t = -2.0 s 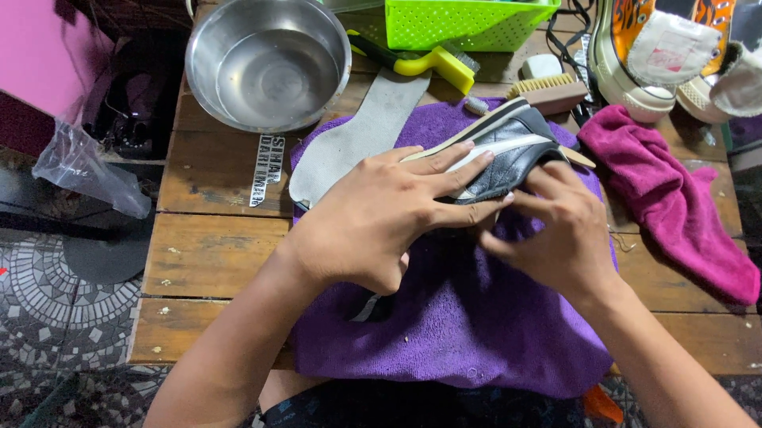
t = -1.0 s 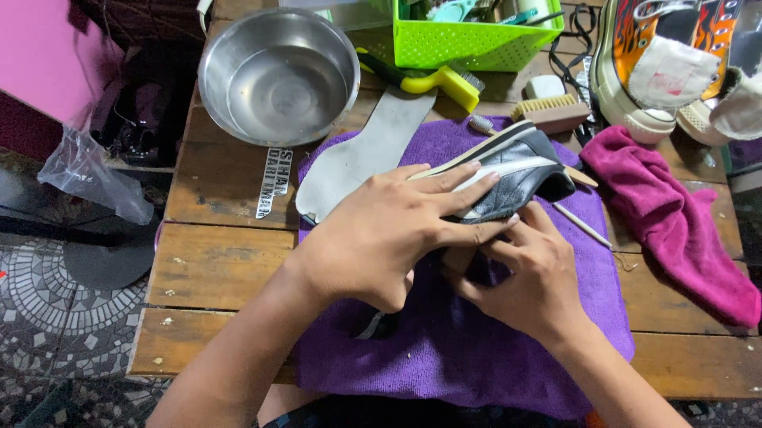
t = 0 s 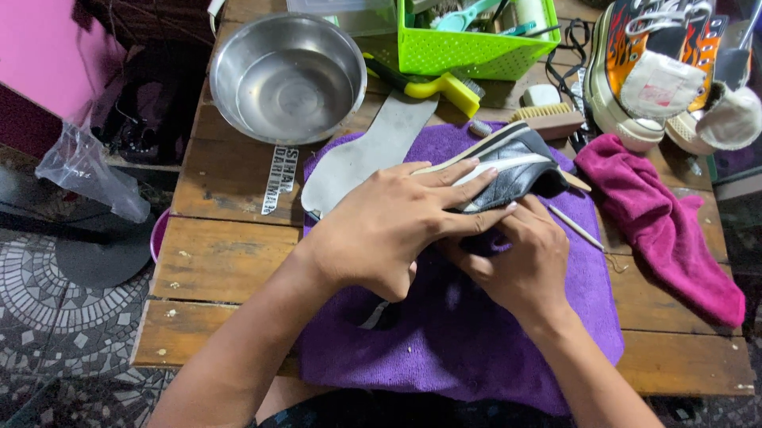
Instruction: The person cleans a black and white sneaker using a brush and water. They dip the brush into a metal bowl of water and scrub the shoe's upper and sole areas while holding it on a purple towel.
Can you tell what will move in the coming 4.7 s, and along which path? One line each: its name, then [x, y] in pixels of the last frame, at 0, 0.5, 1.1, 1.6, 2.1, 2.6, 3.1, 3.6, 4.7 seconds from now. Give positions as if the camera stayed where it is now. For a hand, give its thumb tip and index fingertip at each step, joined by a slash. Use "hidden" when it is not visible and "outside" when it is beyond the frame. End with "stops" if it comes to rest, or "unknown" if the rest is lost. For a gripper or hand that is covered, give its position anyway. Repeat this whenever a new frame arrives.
wooden brush with dark bristles: [452, 244] [467, 244] [485, 245] [485, 244] [485, 243] [476, 250] [459, 257] hidden [489, 244]
right hand: [445, 238]/[479, 227] [478, 229]/[506, 224] [474, 253]/[484, 231] [490, 240]/[499, 216] [480, 241]/[490, 221] [469, 256]/[485, 249] [456, 260]/[462, 241] [457, 238]/[485, 222] [474, 252]/[498, 244]

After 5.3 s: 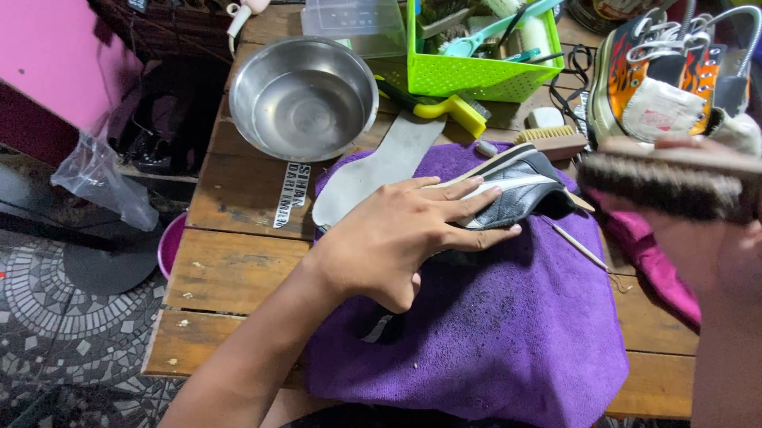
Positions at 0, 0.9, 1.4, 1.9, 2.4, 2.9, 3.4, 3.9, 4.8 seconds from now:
black and white sneaker: [458, 208] [443, 222] [444, 219] [446, 218] [448, 218] [455, 217] [462, 215] [494, 220] [483, 230]
wooden brush with dark bristles: [669, 181] [319, 107] [318, 107] [350, 78] [363, 84] [371, 83] [494, 56] [616, 269] [548, 312]
left hand: [409, 281]/[522, 236] [434, 282]/[467, 273] [431, 283]/[471, 267] [416, 269]/[431, 262] [424, 264]/[433, 261] [430, 261]/[431, 260] [444, 250]/[437, 266] [438, 303]/[477, 257] [416, 293]/[361, 219]
right hand: [747, 201]/[659, 146] [303, 138]/[311, 85] [294, 137]/[309, 85] [326, 78]/[357, 63] [346, 70]/[379, 70] [353, 70]/[384, 74] [558, 34]/[472, 66] [695, 276]/[597, 253] [543, 351]/[579, 268]

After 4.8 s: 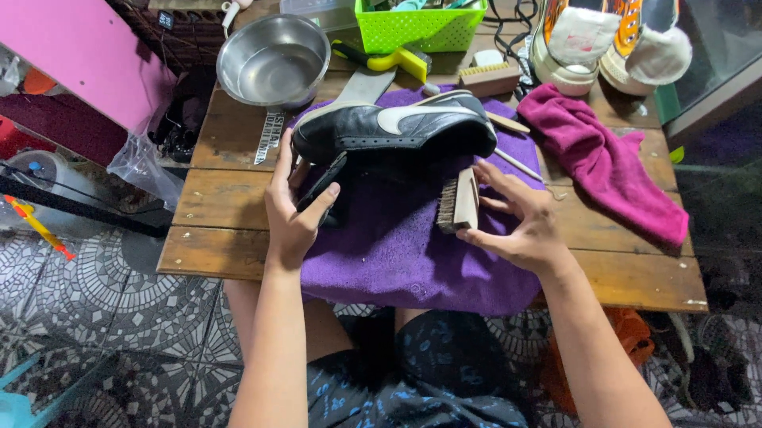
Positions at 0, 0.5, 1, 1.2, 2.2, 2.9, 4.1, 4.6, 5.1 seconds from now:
black and white sneaker: [393, 133] [392, 134] [394, 122] [397, 123] [381, 92] [383, 116] [396, 143] stops
wooden brush with dark bristles: [458, 202] [455, 199] [453, 194] [457, 191] [475, 176] [518, 203] [468, 167] [463, 165] [464, 156]
left hand: [342, 186]/[292, 127] [330, 178]/[293, 131] [328, 173]/[296, 128] [335, 170]/[299, 125] [360, 140]/[365, 134] [376, 109]/[379, 120] [421, 150]/[413, 164] [385, 168]/[410, 187] [369, 223]/[420, 151]
right hand: [459, 237]/[479, 160] [456, 234]/[489, 145] [454, 233]/[490, 141] [454, 231]/[504, 134] [473, 214]/[534, 129] [556, 223]/[515, 178] [459, 177]/[474, 168] [456, 176]/[465, 153] [461, 177]/[470, 144]

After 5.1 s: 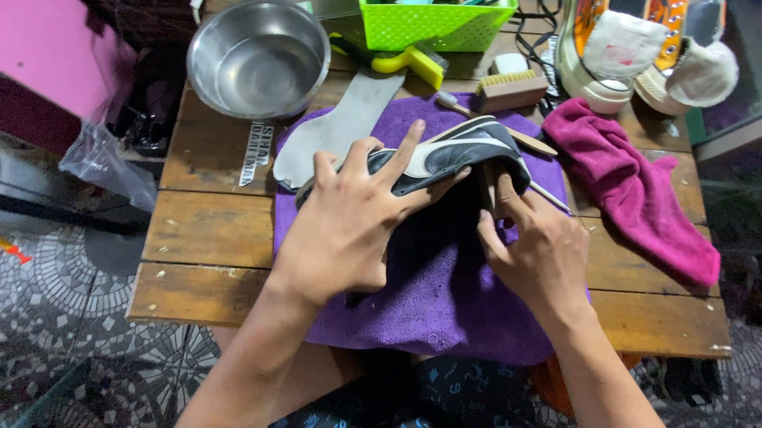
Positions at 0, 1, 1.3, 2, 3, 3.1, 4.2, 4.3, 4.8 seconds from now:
wooden brush with dark bristles: [489, 190] [496, 199] [501, 197] [493, 204] [493, 206] [453, 230] [433, 244] [428, 248] [477, 214]
left hand: [382, 271]/[445, 192] [376, 265]/[475, 192] [382, 269]/[476, 193] [386, 264]/[471, 197] [386, 261]/[475, 193] [386, 260]/[474, 189] [392, 268]/[473, 192] stops
right hand: [485, 214]/[497, 177] [487, 210]/[495, 187] [492, 206]/[504, 197] [485, 212]/[497, 213] [488, 206]/[503, 192] [450, 254]/[460, 239] [434, 261]/[453, 277] [433, 265]/[456, 278] [471, 214]/[488, 235]

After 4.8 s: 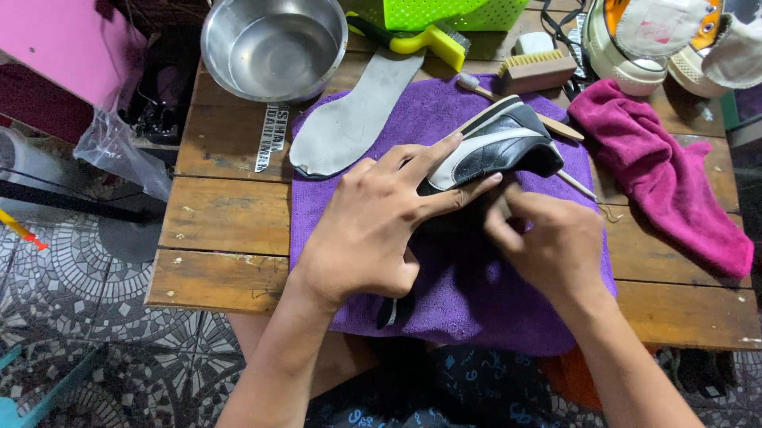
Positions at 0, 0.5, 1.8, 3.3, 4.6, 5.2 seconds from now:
wooden brush with dark bristles: [500, 202] [497, 198] [479, 211] [469, 213] [499, 202] [523, 181]
left hand: [406, 254]/[501, 182] [410, 251]/[503, 166] [407, 252]/[504, 173] stops
right hand: [494, 202]/[512, 223] [488, 205]/[497, 203] [475, 235]/[481, 216] [460, 228]/[474, 234] [490, 213]/[509, 226] [517, 183]/[532, 186]

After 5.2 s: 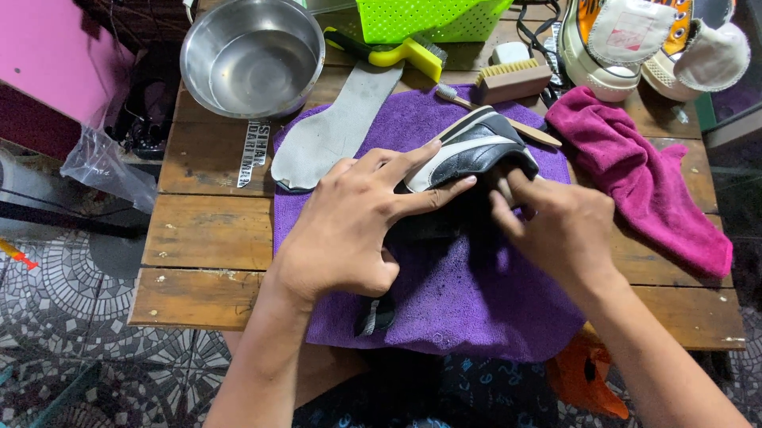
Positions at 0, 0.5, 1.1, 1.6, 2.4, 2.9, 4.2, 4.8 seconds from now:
wooden brush with dark bristles: [502, 188] [491, 196] [462, 212] [495, 193] [452, 225] [436, 244] [429, 251] [490, 204]
right hand: [497, 190]/[511, 193] [481, 204]/[489, 174] [466, 235]/[468, 213] [487, 200]/[501, 194] [452, 237]/[469, 253] [438, 267]/[438, 242] [433, 272]/[426, 253] [485, 215]/[492, 188]

